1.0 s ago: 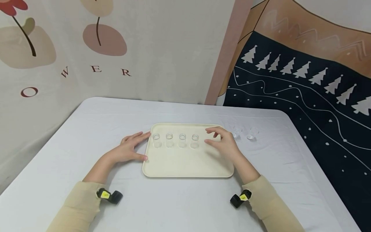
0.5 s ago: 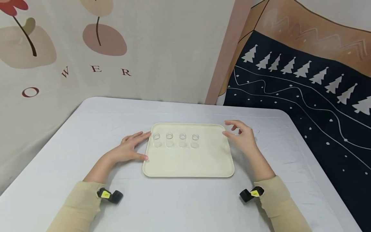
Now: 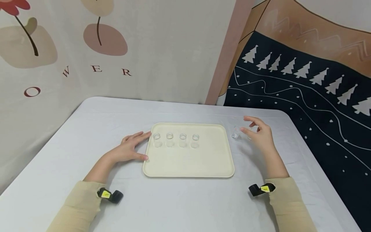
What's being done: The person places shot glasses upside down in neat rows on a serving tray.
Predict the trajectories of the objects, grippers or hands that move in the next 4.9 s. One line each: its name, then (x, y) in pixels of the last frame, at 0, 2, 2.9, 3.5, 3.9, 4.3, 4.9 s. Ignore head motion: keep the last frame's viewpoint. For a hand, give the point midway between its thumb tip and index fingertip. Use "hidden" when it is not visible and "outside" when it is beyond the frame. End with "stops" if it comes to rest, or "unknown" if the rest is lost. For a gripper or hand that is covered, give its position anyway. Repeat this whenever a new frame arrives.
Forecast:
clear shot glass: hidden (252, 134) (253, 132) (251, 128) (244, 127) (237, 127) (226, 132)
right hand: (238, 122) (246, 135) (249, 132) (245, 129) (237, 129) (231, 128) (225, 130)

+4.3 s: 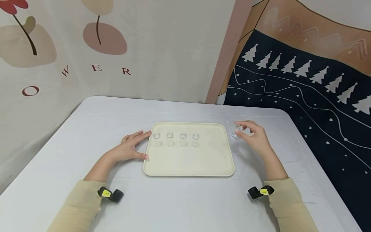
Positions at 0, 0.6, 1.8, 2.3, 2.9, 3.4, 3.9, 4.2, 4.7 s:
clear shot glass: (237, 126) (226, 131) (208, 139) stops
right hand: (231, 127) (225, 129) (201, 136) (201, 137) (217, 128) (232, 123) (233, 128) (232, 131) (231, 134)

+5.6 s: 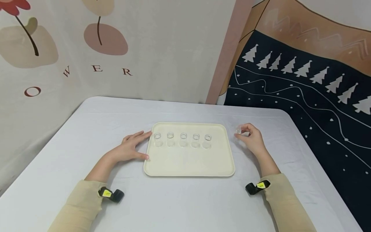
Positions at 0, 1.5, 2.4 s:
clear shot glass: (239, 130) (223, 138) hidden
right hand: (233, 132) (217, 134) unknown

